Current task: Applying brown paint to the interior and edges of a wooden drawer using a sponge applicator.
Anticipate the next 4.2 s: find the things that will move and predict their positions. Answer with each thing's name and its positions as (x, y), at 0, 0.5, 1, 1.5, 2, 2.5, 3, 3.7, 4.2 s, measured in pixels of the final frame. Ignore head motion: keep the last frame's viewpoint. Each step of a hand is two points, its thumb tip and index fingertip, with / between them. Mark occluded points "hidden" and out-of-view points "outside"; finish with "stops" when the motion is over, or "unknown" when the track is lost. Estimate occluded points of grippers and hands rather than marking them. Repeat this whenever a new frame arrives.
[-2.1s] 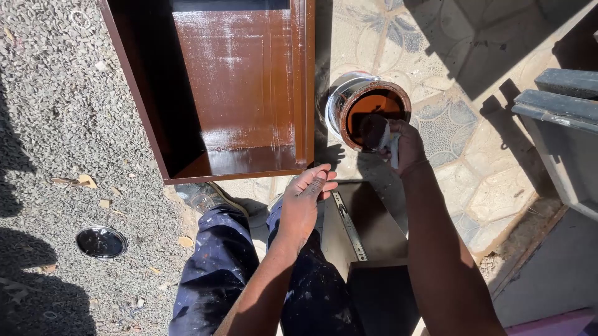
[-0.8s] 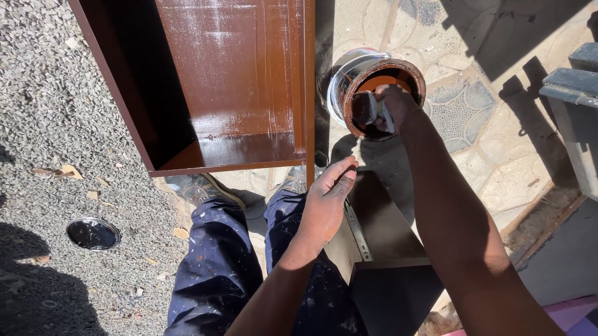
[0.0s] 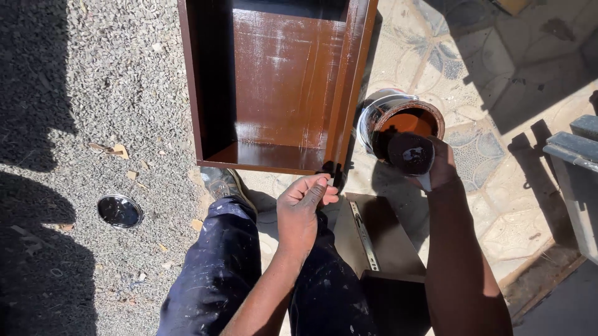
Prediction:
white cloth-wrapped sponge applicator: (411, 155) (272, 103) (226, 29) (207, 2) (212, 10) (217, 69) outside (208, 38) (214, 34)
left hand: (323, 179)/(329, 177) (182, 124)/(192, 118) (167, 34)/(160, 38) (170, 17)/(179, 21) (167, 23)/(180, 32) (165, 11)/(180, 31) (157, 7)/(183, 29) (152, 9)/(182, 36) (152, 11)/(181, 37)
right hand: (408, 139)/(413, 141) (277, 106)/(266, 83) (234, 31)/(231, 19) outside (220, 7)/(220, 18) (226, 66)/(221, 70) outside (215, 29)/(210, 28) (224, 29)/(216, 27)

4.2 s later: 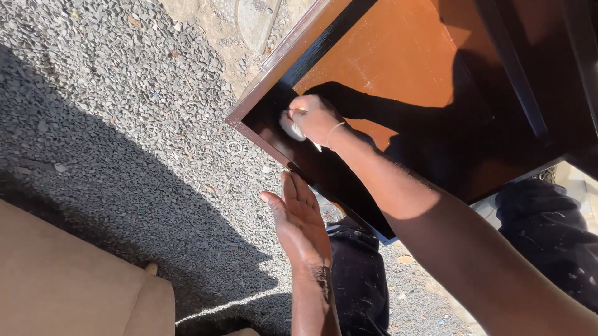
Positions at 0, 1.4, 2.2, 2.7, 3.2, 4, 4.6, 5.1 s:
white cloth-wrapped sponge applicator: (292, 126) (350, 181) (294, 149) (370, 237) (261, 138) (270, 153) (401, 249) outside
left hand: (259, 198)/(285, 174) (285, 227)/(316, 198) (264, 272)/(287, 229) (262, 300)/(274, 258) (266, 314)/(274, 276) (269, 301)/(278, 268) (283, 283)/(300, 256) outside
right hand: (296, 113)/(288, 117) (353, 169)/(352, 177) (289, 138)/(291, 136) (387, 243)/(388, 249) (254, 128)/(262, 127) (286, 162)/(285, 149) (402, 250)/(402, 238) outside

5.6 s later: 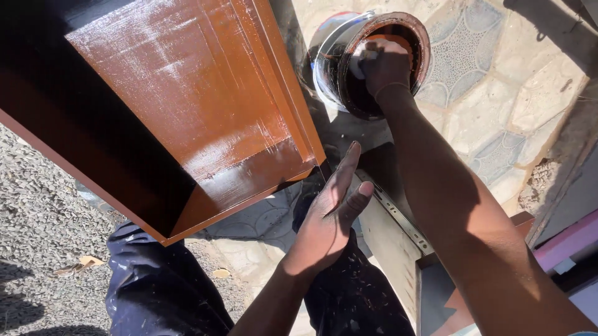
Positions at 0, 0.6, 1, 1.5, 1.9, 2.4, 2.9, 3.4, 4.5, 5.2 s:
white cloth-wrapped sponge applicator: (363, 60) (375, 76) (371, 82) (395, 85) (262, 182) (189, 178) (184, 221) (176, 185) (164, 223) (174, 202)
left hand: (368, 186)/(357, 143) (359, 188)/(362, 151) (343, 194)/(352, 155) (228, 174)/(252, 161) (16, 201)/(45, 188) (44, 194)/(87, 195) (25, 190)/(100, 198) (18, 190)/(95, 196) (23, 178)/(90, 196) (2, 176)/(81, 190)
right hand: (368, 57)/(365, 48) (391, 64)/(387, 62) (383, 73)/(388, 75) (401, 70)/(408, 78) (275, 156)/(264, 162) (196, 174)/(199, 169) (189, 200)/(190, 205) (189, 171)/(187, 181) (172, 215)/(166, 219) (184, 193)/(177, 205)

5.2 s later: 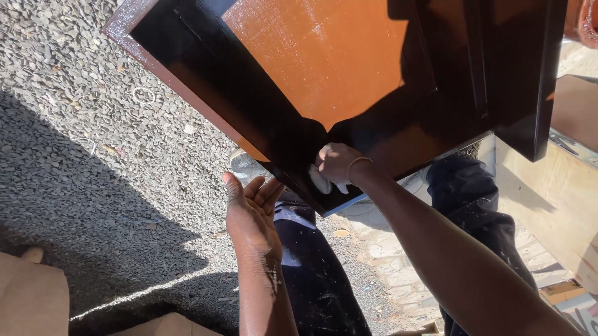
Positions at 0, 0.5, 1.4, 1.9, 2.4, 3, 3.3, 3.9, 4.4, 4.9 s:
white cloth-wrapped sponge applicator: (320, 178) (266, 130) (299, 146) (318, 176) (183, 96) (230, 140) (196, 102) (239, 163) outside (327, 173)
left hand: (220, 177)/(261, 178) (214, 178)/(260, 176) (205, 187)/(245, 180) (180, 212)/(220, 194) (174, 246)/(208, 220) (189, 257)/(224, 223) (188, 276)/(211, 243) (192, 267)/(217, 238) (174, 268)/(199, 239) (208, 229)/(220, 216)
right hand: (327, 168)/(323, 180) (272, 115)/(256, 118) (308, 134)/(305, 142) (321, 162)/(318, 166) (193, 103)/(187, 94) (233, 131)/(241, 138) (255, 149)/(250, 141) (253, 167)/(252, 170) (178, 5)/outside (331, 167)/(329, 155)

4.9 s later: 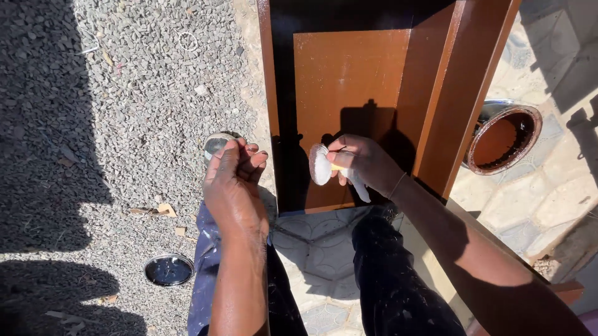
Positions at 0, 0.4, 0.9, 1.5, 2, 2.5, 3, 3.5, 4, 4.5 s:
white cloth-wrapped sponge applicator: (320, 164) (502, 138) (480, 135) (461, 129) (485, 142) (477, 152) (469, 150) (498, 201) (508, 262) (425, 252)
left hand: (232, 145)/(244, 143) (406, 186)/(408, 168) (512, 218)/(487, 182) (535, 209)/(495, 188) (500, 215)/(493, 198) (495, 215)/(486, 201) (479, 214)/(467, 206) (448, 238)/(433, 229) (447, 296)/(446, 284) (404, 316)/(411, 302)
right hand: (330, 158)/(326, 153) (513, 142)/(517, 141) (482, 135)/(487, 128) (463, 132)/(466, 122) (498, 140)/(501, 140) (485, 142)/(484, 145) (470, 142)/(468, 143) (508, 186)/(483, 179) (529, 260)/(501, 244) (439, 230)/(415, 231)

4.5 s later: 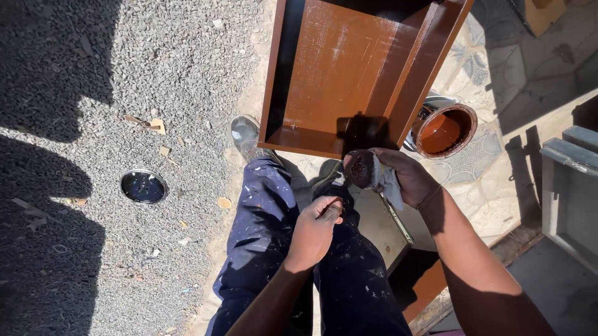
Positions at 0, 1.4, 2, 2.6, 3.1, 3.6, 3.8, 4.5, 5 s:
white cloth-wrapped sponge applicator: (363, 170) (289, 121) (279, 130) (291, 118) (349, 138) (284, 132) (294, 149) (339, 140) (281, 138)
left hand: (336, 203)/(343, 201) (306, 159)/(305, 152) (257, 157)/(255, 150) (242, 151)/(240, 146) (244, 146)/(243, 141) (240, 143)/(240, 137) stops
right hand: (375, 154)/(359, 155) (291, 116)/(285, 118) (281, 124)/(276, 130) (292, 114)/(290, 114) (347, 132)/(351, 138) (282, 124)/(281, 126) (289, 133)/(285, 138) (340, 134)/(345, 138) (273, 131)/(272, 132)

